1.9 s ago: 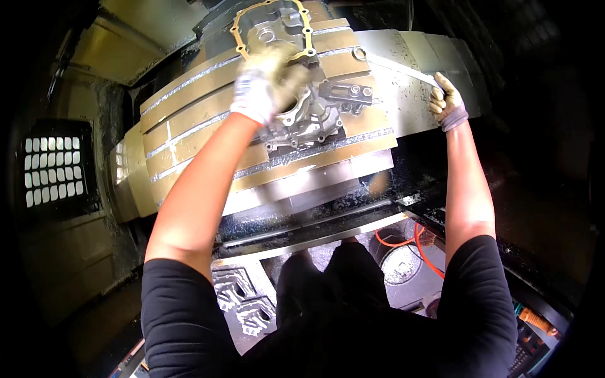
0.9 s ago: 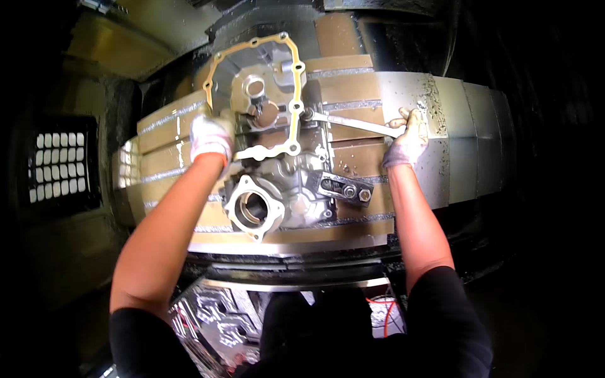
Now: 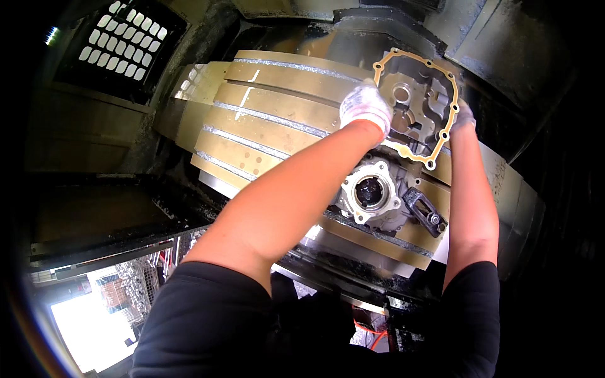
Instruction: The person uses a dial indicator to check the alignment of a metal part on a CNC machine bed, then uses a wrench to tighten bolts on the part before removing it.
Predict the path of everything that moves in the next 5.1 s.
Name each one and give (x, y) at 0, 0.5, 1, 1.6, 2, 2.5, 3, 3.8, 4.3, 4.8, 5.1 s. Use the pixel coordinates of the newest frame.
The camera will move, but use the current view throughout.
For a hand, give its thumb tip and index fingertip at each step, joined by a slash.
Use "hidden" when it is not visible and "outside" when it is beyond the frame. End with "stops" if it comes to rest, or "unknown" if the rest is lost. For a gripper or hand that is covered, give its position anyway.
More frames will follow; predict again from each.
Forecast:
silver combination wrench: (456, 108) (450, 124) (315, 111) (345, 101) (336, 118) (301, 155) (287, 151) (278, 167) stops
long black strap clamp with bolt: (425, 212) (425, 212) (425, 212) (425, 212) (425, 212) (425, 212) (425, 211) (414, 231) (408, 229) stops
left hand: (378, 103)/(372, 94) (405, 107)/(399, 71) (293, 113)/(285, 108) (318, 87)/(318, 85) (319, 133)/(315, 131) (296, 176)/(288, 179) (301, 176)/(301, 161) (308, 170)/(319, 151) (392, 216)/(417, 197) stops
right hand: (455, 95)/(444, 91) (458, 135)/(459, 133) (441, 133)/(443, 141) (439, 137)/(443, 146) (445, 135)/(448, 144) (442, 132)/(446, 138) (442, 195)/(456, 199) (411, 217)/(425, 221) (428, 150)/(441, 137) (420, 154)/(429, 129) (445, 145)/(456, 127)

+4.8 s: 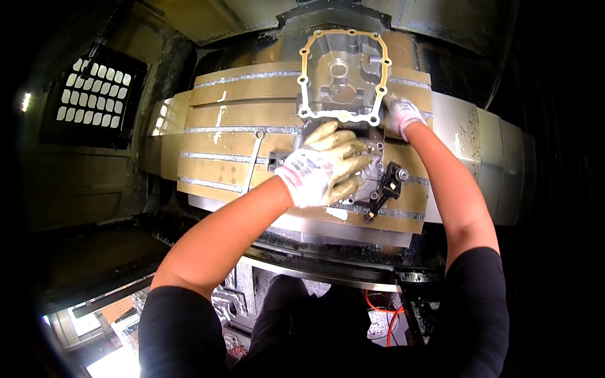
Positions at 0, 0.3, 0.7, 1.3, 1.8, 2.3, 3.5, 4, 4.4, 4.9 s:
aluminum casting with round flanged bore: (364, 180) (364, 180) (364, 180) (364, 180) (364, 180) (349, 155) (222, 262) (341, 366) (377, 335) (368, 333)
left hand: (354, 181)/(368, 159) (355, 183)/(370, 158) (318, 149)/(319, 130) (303, 120)/(302, 94) (263, 146)/(257, 140) (227, 308)/(233, 318) (248, 267)/(241, 266) (316, 353)/(324, 340) (211, 302)/(210, 295) (215, 322)/(213, 316)
right hand: (379, 121)/(382, 96) (398, 104)/(405, 84) (354, 83)/(365, 67) (362, 87)/(370, 79) (365, 83)/(375, 76) (368, 133)/(380, 148) (343, 320)/(346, 314) (359, 359)/(351, 353) (380, 329)/(375, 326) (374, 326)/(367, 327)

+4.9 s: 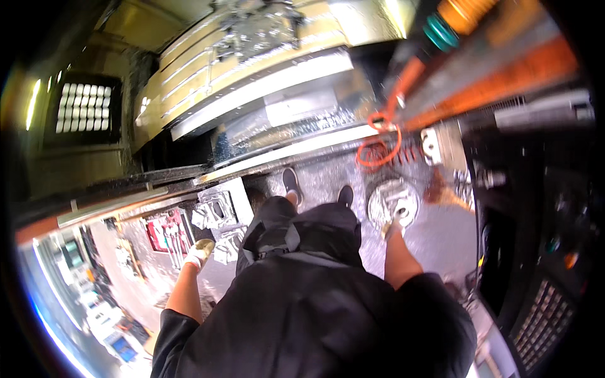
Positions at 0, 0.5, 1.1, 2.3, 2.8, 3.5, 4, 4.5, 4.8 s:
aluminum housing with gold rim: outside outside outside (334, 35) (308, 23) (295, 103) (284, 120) (293, 112) (265, 125)
left hand: (213, 245)/(212, 243) (242, 223)/(242, 228) (257, 239)/(259, 242) (314, 33)/(297, 30) (261, 22)/(262, 23) (212, 229)/(219, 236) (274, 311)/(283, 315) (257, 291)/(263, 296) (238, 259)/(243, 263)
right hand: (396, 213)/(390, 220) (362, 150)/(369, 151) outside (348, 106)/(371, 98) (356, 110)/(331, 118) (322, 119)/(323, 119) (303, 132)/(305, 131) (307, 116)/(315, 120) (303, 149)/(314, 149)

